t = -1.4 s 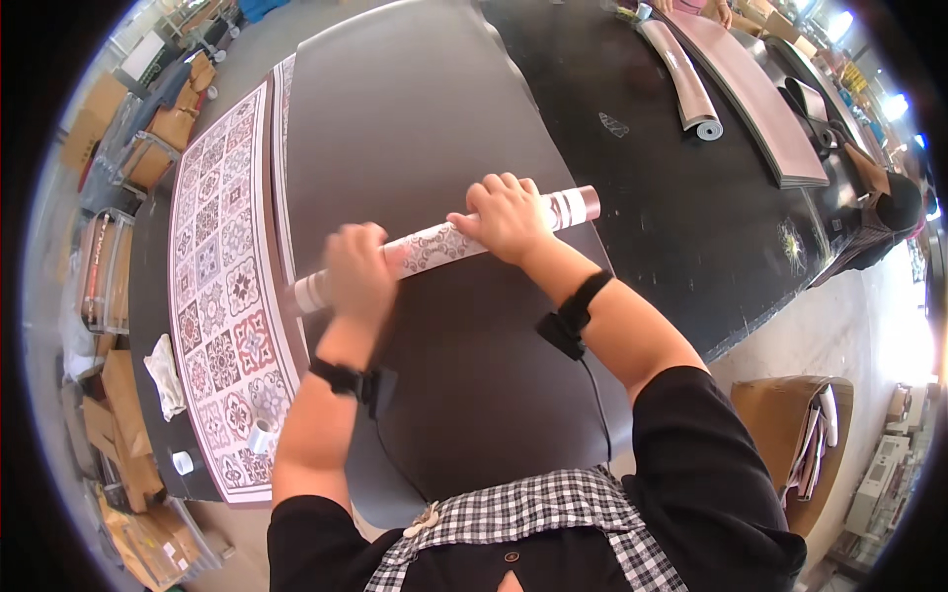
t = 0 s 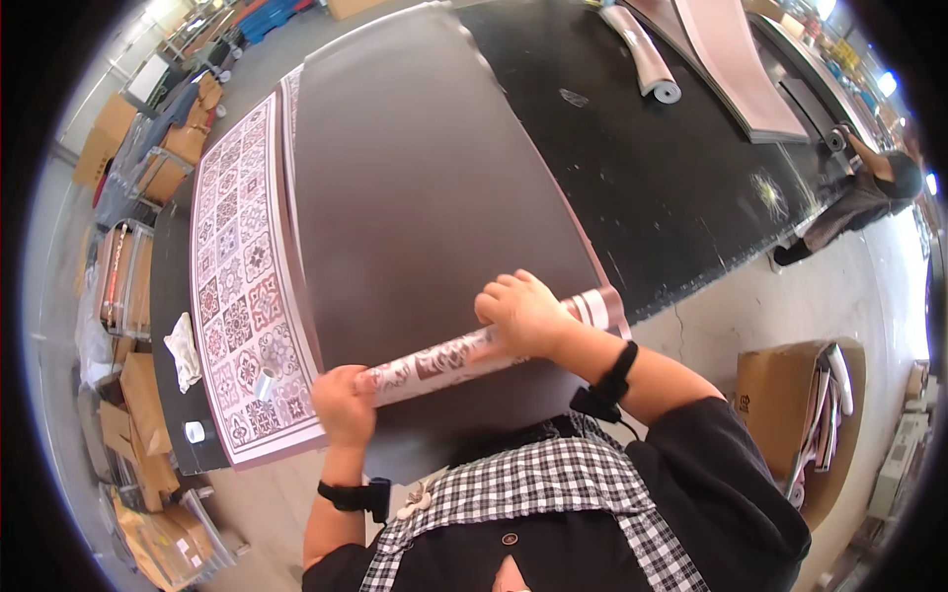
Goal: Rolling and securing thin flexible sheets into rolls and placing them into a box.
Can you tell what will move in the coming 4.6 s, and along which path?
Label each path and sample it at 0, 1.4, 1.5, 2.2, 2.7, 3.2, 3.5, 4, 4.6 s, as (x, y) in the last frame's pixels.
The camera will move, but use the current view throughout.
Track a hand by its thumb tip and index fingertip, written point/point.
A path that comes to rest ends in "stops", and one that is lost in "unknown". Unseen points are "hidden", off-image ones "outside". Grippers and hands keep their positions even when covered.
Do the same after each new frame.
tile-patterned mat with dark backing: (459, 355) (468, 343) (461, 325) (410, 201) (440, 271) (456, 331) (428, 265) (412, 238) (422, 252)
left hand: (378, 377)/(364, 372) (440, 380)/(411, 350) (432, 354)/(408, 327) (423, 216)/(400, 180) (446, 299)/(421, 262) (454, 373)/(428, 315) (425, 313)/(391, 263) (292, 283)/(286, 270) (265, 311)/(285, 285)
right hand: (473, 359)/(488, 319) (564, 259)/(577, 255) (520, 285)/(529, 266) (427, 162)/(444, 155) (477, 282)/(452, 237) (472, 314)/(464, 268) (432, 267)/(435, 225) (537, 153)/(525, 166) (532, 150)/(525, 185)

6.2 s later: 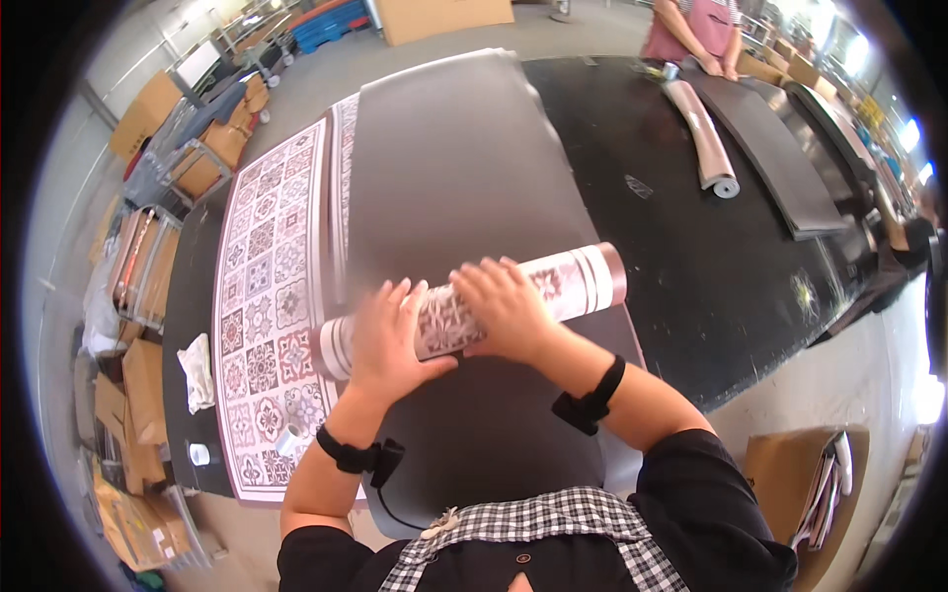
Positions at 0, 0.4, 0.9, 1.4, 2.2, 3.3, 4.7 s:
tile-patterned mat with dark backing: (467, 312) (472, 375) (502, 447) (505, 447) (507, 446) (501, 438) (504, 438)
small roll of clear film: (289, 440) (289, 440) (357, 443) (479, 438) (476, 395) (509, 468) (510, 458)
left hand: (439, 358)/(415, 285) (438, 413)/(438, 362) (294, 426)/(298, 416) (475, 454)/(479, 438) (486, 422)/(482, 395) (510, 474)/(524, 461) (522, 472)/(525, 446)
right hand: (470, 348)/(457, 275) (520, 383)/(483, 336) (543, 459)/(519, 421) (526, 469)/(513, 418) (523, 394)/(531, 361) (520, 405)/(521, 389) (556, 456)/(538, 385)

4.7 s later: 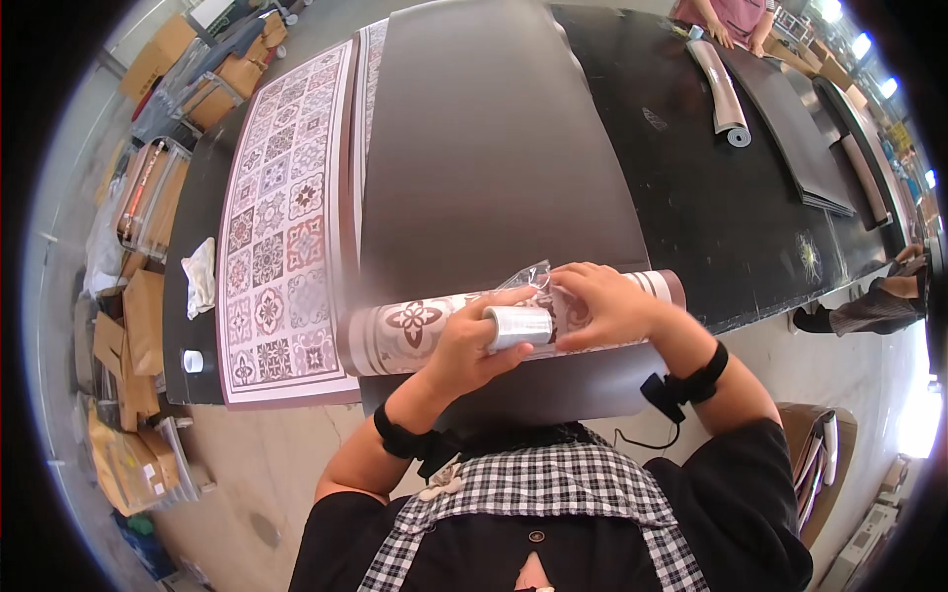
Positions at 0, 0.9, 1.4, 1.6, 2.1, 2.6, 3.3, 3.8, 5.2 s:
tile-patterned mat with dark backing: (511, 321) (498, 343) (486, 312) (495, 298) (474, 265) (475, 231) (482, 181) (509, 276) (535, 297)
small roll of clear film: (518, 327) (498, 348) (490, 281) (488, 273) (475, 317) (468, 241) (475, 209) (490, 309) (529, 329)
left hand: (529, 347)/(533, 320) (499, 360)/(517, 348) (467, 272)/(484, 274) (453, 256)/(474, 266) (454, 314)/(468, 321) (448, 243)/(461, 257) (467, 208)/(465, 214) (495, 317)/(494, 314) (522, 331)/(524, 335)
right hand: (562, 344)/(549, 272) (501, 297)/(509, 288) (505, 298)/(497, 274) (535, 348)/(515, 279) (525, 305)/(511, 239) (515, 260)/(496, 181) (512, 201)/(492, 157) (553, 270)/(557, 209) (579, 297)/(591, 231)

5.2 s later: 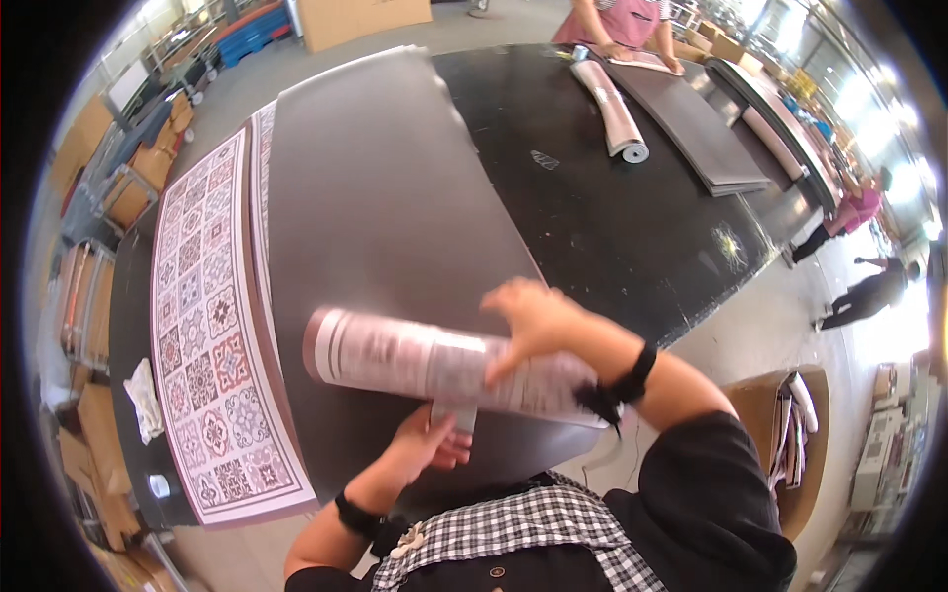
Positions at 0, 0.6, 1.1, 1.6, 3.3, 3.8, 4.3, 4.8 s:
tile-patterned mat with dark backing: (459, 367) (465, 247) (770, 360) (785, 445) stops
small roll of clear film: (453, 416) (634, 475) (315, 371) hidden (227, 422) stops
tile-patterned mat with dark backing: (393, 244) (393, 244) (393, 244) (405, 323) (401, 288) (401, 284) (394, 268) (400, 271)
left hand: (451, 412)/(456, 412) (502, 468)/(509, 444) (291, 356)/(288, 334) (193, 382)/(173, 374) (332, 439)/(305, 436) (325, 418)/(320, 419) (305, 384)/(286, 379) (304, 355)/(273, 345)
right hand: (496, 370)/(494, 300) (458, 275)/(481, 208) (784, 404)/(817, 377) (575, 432)/(587, 397) (545, 353)/(562, 333) (555, 338)/(554, 337) (516, 275)/(533, 270) (509, 267)/(530, 238)

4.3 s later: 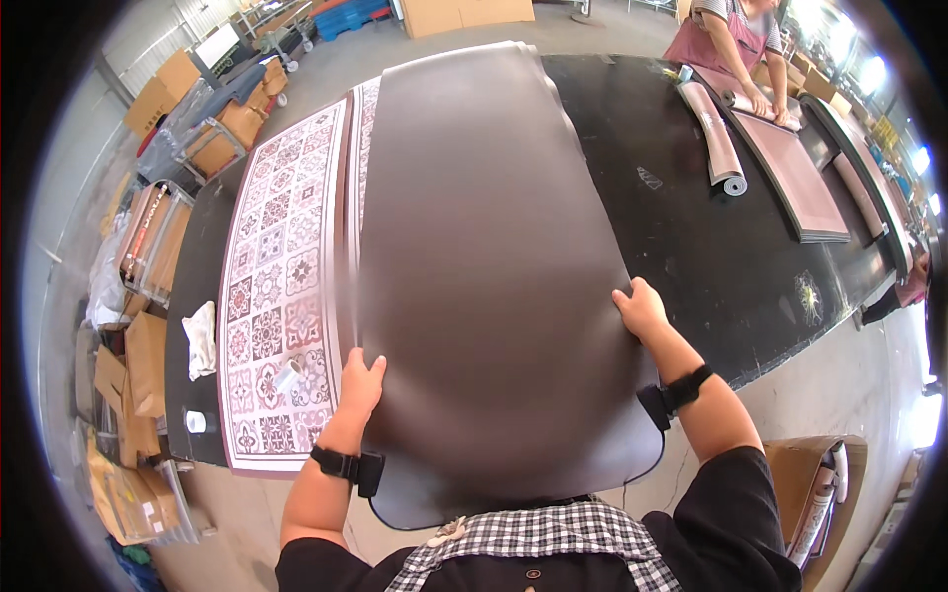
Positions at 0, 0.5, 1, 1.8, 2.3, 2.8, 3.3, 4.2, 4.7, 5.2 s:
tile-patterned mat with dark backing: (489, 259) (490, 262) (500, 328) (487, 310) (483, 317) (483, 312) (481, 327) (510, 334) (532, 325) (551, 316)
left hand: (378, 357)/(359, 348) (383, 328)/(352, 312) (386, 426)/(362, 404) (463, 404)/(450, 365) (457, 444)/(459, 429) (433, 396)/(417, 407) (423, 428)/(407, 438) (534, 446)/(543, 431) (559, 429)/(574, 418) (556, 429)/(577, 417)
right hand: (612, 290)/(627, 288) (607, 281)/(630, 256) (641, 370)/(663, 343) (466, 407)/(470, 364) (475, 426)/(489, 419) (476, 396)/(494, 395) (477, 428)/(498, 427) (555, 443)/(561, 426) (594, 414)/(612, 409) (618, 408)/(635, 410)

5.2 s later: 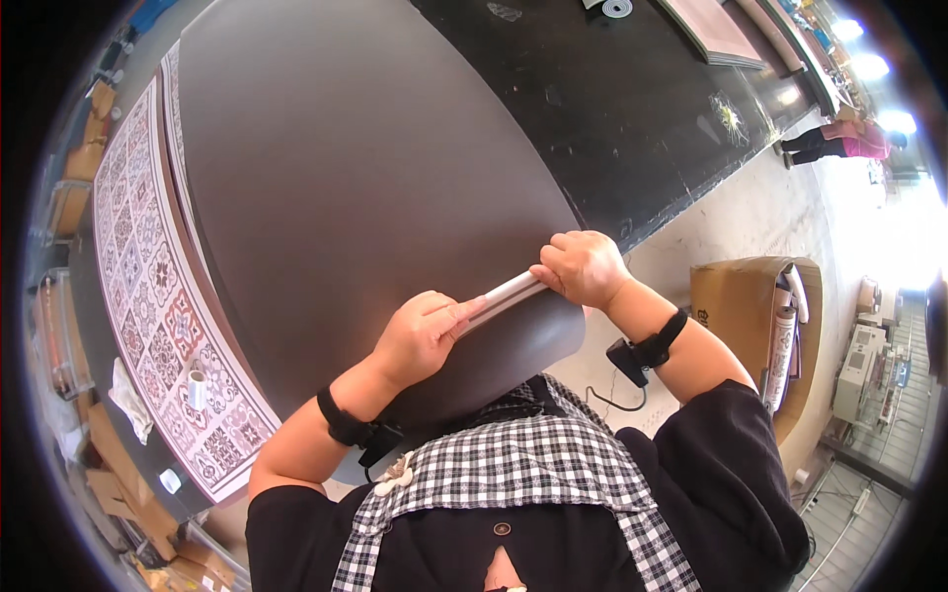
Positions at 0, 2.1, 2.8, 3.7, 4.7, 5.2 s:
tile-patterned mat with dark backing: (378, 200) (381, 250) (339, 149) (412, 358) (408, 322) (340, 208)
left hand: (467, 321)/(487, 300) (320, 298)/(294, 303) (316, 162)/(283, 145) (356, 401)/(331, 388) (381, 360)/(344, 340) (325, 220)/(292, 184)
right hand: (534, 272)/(555, 269) (433, 223)/(453, 200) (350, 121)/(369, 105) (451, 367)/(453, 319) (507, 221)/(531, 171) (342, 194)/(348, 130)

